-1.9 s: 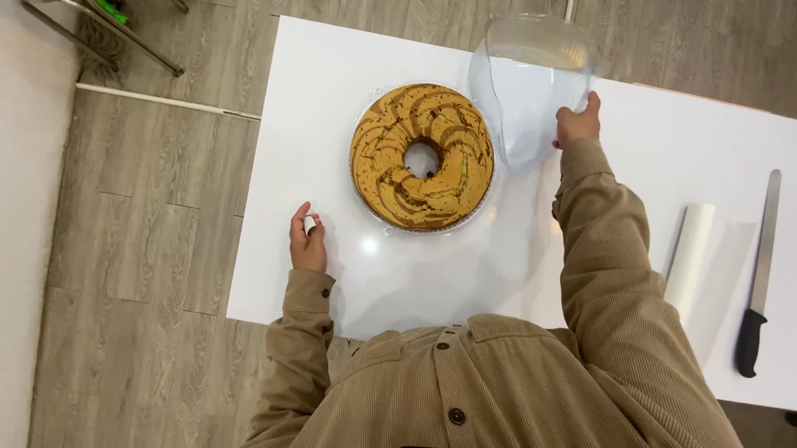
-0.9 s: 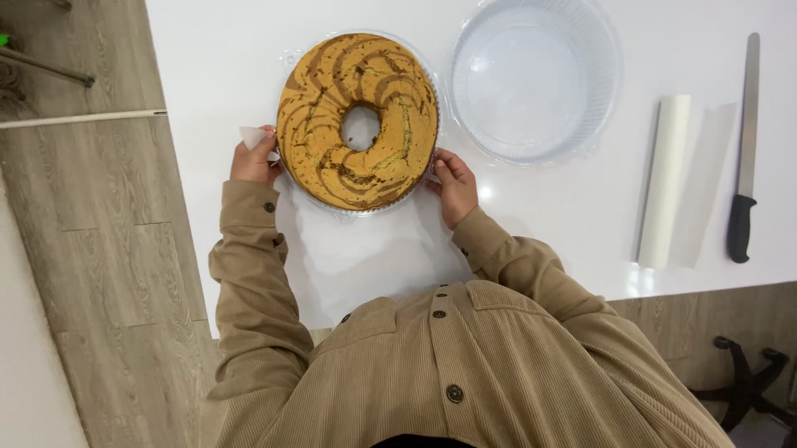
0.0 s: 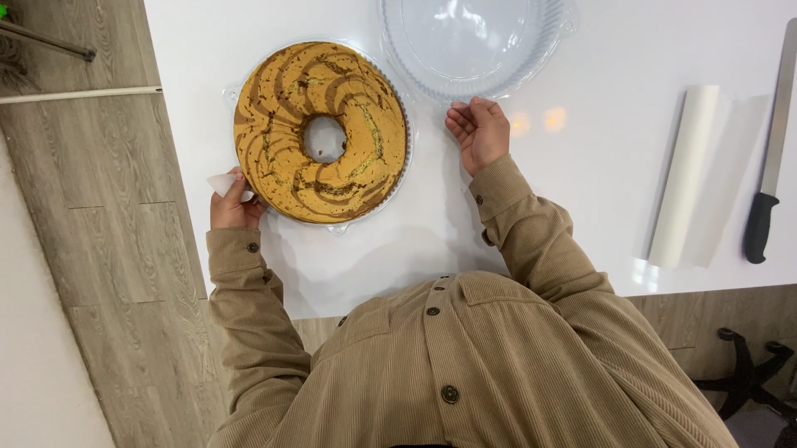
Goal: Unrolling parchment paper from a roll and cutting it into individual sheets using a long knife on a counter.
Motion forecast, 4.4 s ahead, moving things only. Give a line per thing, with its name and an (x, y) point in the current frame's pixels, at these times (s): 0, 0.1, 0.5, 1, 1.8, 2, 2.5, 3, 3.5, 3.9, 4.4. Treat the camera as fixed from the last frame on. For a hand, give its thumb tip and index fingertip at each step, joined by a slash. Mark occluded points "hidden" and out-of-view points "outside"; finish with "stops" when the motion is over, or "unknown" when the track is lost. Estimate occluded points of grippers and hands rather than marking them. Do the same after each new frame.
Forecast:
marble ring cake on clear plastic tray: (321, 133) (321, 133) (320, 134) (320, 138) (331, 126) (326, 125) (264, 155) (264, 155) (255, 131) (301, 157) (301, 157)
clear plastic cake lid: (473, 30) (476, 32) (476, 34) (481, 38) outside stops
small white piece of tape: (222, 183) (221, 183) (220, 186) (220, 190) (246, 174) (246, 172) (351, 255) (511, 180) (657, 216) (791, 185) outside
white parchment paper roll: (684, 175) (684, 175) (684, 175) (684, 175) (684, 175) (684, 175) (684, 175) (684, 175) (684, 175) (684, 175) (689, 157)
left hand: (245, 173)/(245, 170) (244, 173)/(244, 170) (242, 174)/(240, 171) (241, 179)/(242, 175) (254, 159)/(255, 157) (251, 155)/(252, 153) (332, 248)/(346, 231) (351, 225)/(335, 226) (273, 204)/(287, 206) (488, 170)/(477, 157) (646, 195)/(636, 185)
right hand: (477, 100)/(472, 103) (473, 102)/(473, 105) (451, 108)/(442, 112) (441, 114)/(442, 108) (423, 137)/(421, 119) (420, 152)/(415, 138) (450, 219)/(439, 214) (518, 166)/(511, 165) (668, 213)/(668, 204) outside (715, 192)/(737, 166)

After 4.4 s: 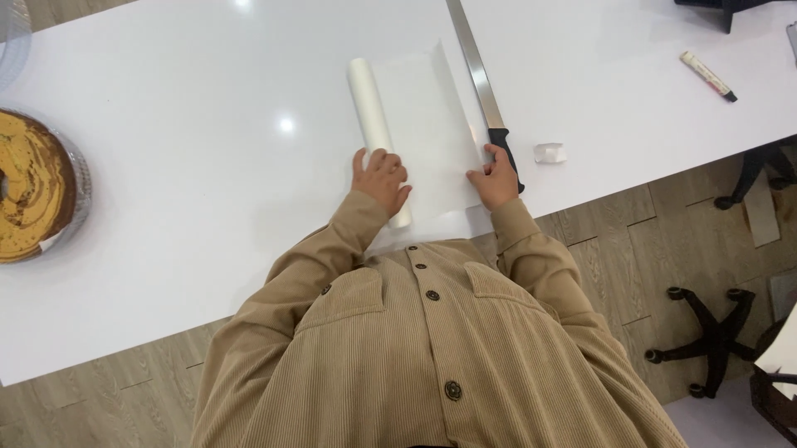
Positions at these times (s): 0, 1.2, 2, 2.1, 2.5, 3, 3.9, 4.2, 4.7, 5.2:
white parchment paper roll: (377, 141) (195, 243) (428, 167) (389, 151) (310, 174) (311, 173) (270, 181) (270, 181) (270, 181) (235, 193)
left hand: (410, 188)/(399, 180) (257, 269)/(222, 264) (459, 190)/(424, 151) (416, 167)/(384, 144) (332, 181)/(302, 171) (331, 192)/(295, 159) (376, 212)/(376, 166) (391, 213)/(393, 160) (312, 153)/(275, 120) (295, 191)/(271, 153)
right hand: (471, 174)/(487, 148) (510, 196)/(498, 204) (541, 192)/(461, 206) (546, 167)/(466, 175) (484, 167)/(473, 165) (454, 188)/(466, 165) (491, 158)/(516, 141) (466, 185)/(478, 164) (328, 225)/(329, 194) (333, 229)/(330, 204)

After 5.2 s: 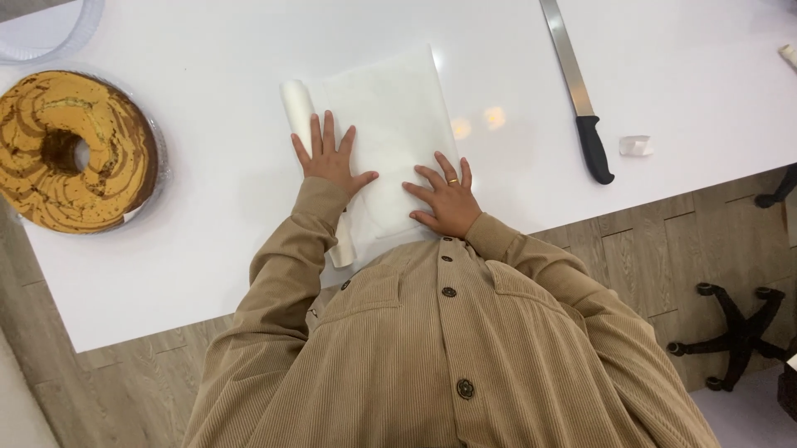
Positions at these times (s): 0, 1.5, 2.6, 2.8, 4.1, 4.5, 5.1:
white parchment paper roll: (316, 172) (353, 146) (349, 142) (350, 144) hidden hidden (353, 150)
left hand: (376, 173)/(352, 131) (394, 150)/(372, 99) (385, 157)/(367, 101) (385, 159)/(366, 101) unknown
right hand: (410, 213)/(407, 187) (474, 124)/(484, 120) (454, 143)/(470, 111) stops

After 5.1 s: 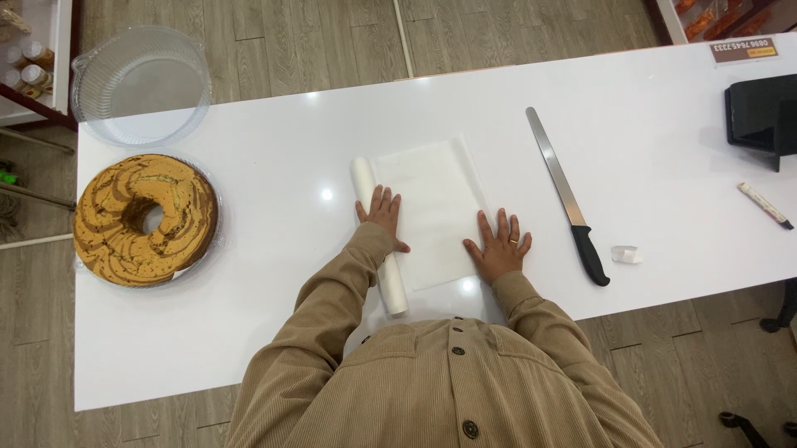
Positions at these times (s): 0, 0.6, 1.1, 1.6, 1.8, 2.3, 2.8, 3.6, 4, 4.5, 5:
long knife with black handle: (567, 197) (567, 197) (567, 197) (567, 197) (567, 197) (567, 197) (567, 197) (567, 197) (572, 202) (548, 339) (520, 334)
right hand: (464, 238)/(480, 215) (465, 239)/(480, 215) (465, 238)/(480, 215) (465, 238)/(480, 216) (463, 242)/(479, 217) (464, 238)/(480, 213) (465, 242)/(480, 214) (462, 238)/(480, 211) (580, 241)/(613, 227) (557, 416)/(559, 386) (537, 417)/(537, 388)

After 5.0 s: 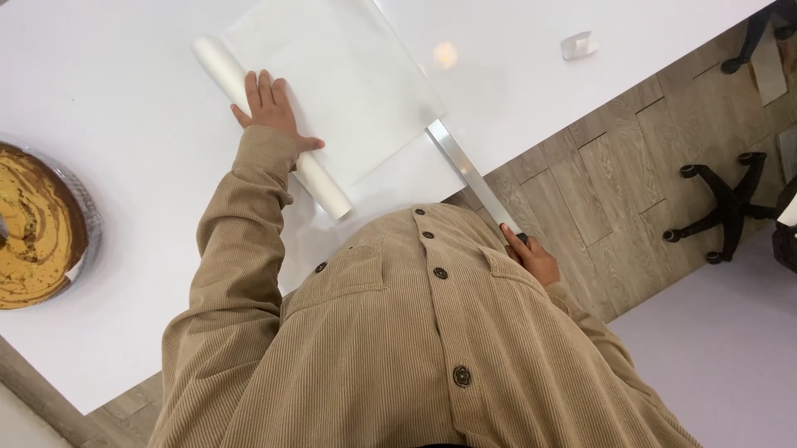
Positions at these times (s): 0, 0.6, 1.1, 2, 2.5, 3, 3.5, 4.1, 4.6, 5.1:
white parchment paper roll: (273, 128) (271, 129) (270, 129) (273, 132) (274, 134) (274, 128) (274, 128) (227, 184) (235, 182) (235, 182)
long knife with black handle: (476, 184) (405, 89) (421, 88) (413, 52) outside outside (494, 4) (490, 11) stops
rectangular parchment paper sheet: hidden hidden hidden hidden (295, 44) outside outside stops
left hand: (323, 148)/(276, 80) (321, 147)/(275, 79) (322, 148)/(273, 81) (318, 148)/(279, 85) (321, 149)/(280, 89) (387, 117)/(350, 55) (368, 102)/(336, 78) (265, 182)/(211, 161) (338, 158)/(293, 116) (406, 121)/(390, 78)
right hand: (509, 252)/(503, 229) (438, 147)/(437, 134) (451, 144)/(452, 133) (442, 104)/(444, 95) (417, 44)/(417, 31) (506, 41)/(511, 26) (504, 83)/(510, 61) (426, 68)/(445, 32) (528, 18)/outside (504, 33)/(526, 13)

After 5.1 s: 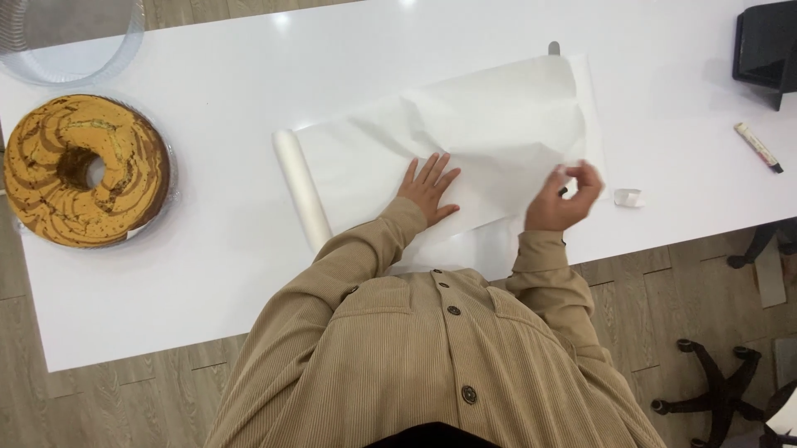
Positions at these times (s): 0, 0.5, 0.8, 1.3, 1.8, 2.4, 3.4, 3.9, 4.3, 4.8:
long knife with black handle: (559, 143) (559, 143) (559, 143) (559, 143) (559, 143) (559, 143) (559, 143) (559, 143) (555, 154) (530, 289)
left hand: (460, 207)/(458, 170) (474, 195)/(470, 153) (401, 153)/(386, 144) (379, 200)/(363, 156) (380, 227)/(363, 177) (378, 234)/(358, 173) stops
right hand: (562, 169)/(584, 161) (540, 171)/(548, 171) (412, 237)/(409, 231) (407, 226)/(413, 190) (401, 233)/(405, 196) (401, 236)/(406, 195) (405, 236)/(411, 192) (453, 207)/(471, 178) (546, 219)/(584, 184) (548, 360)/(553, 333)

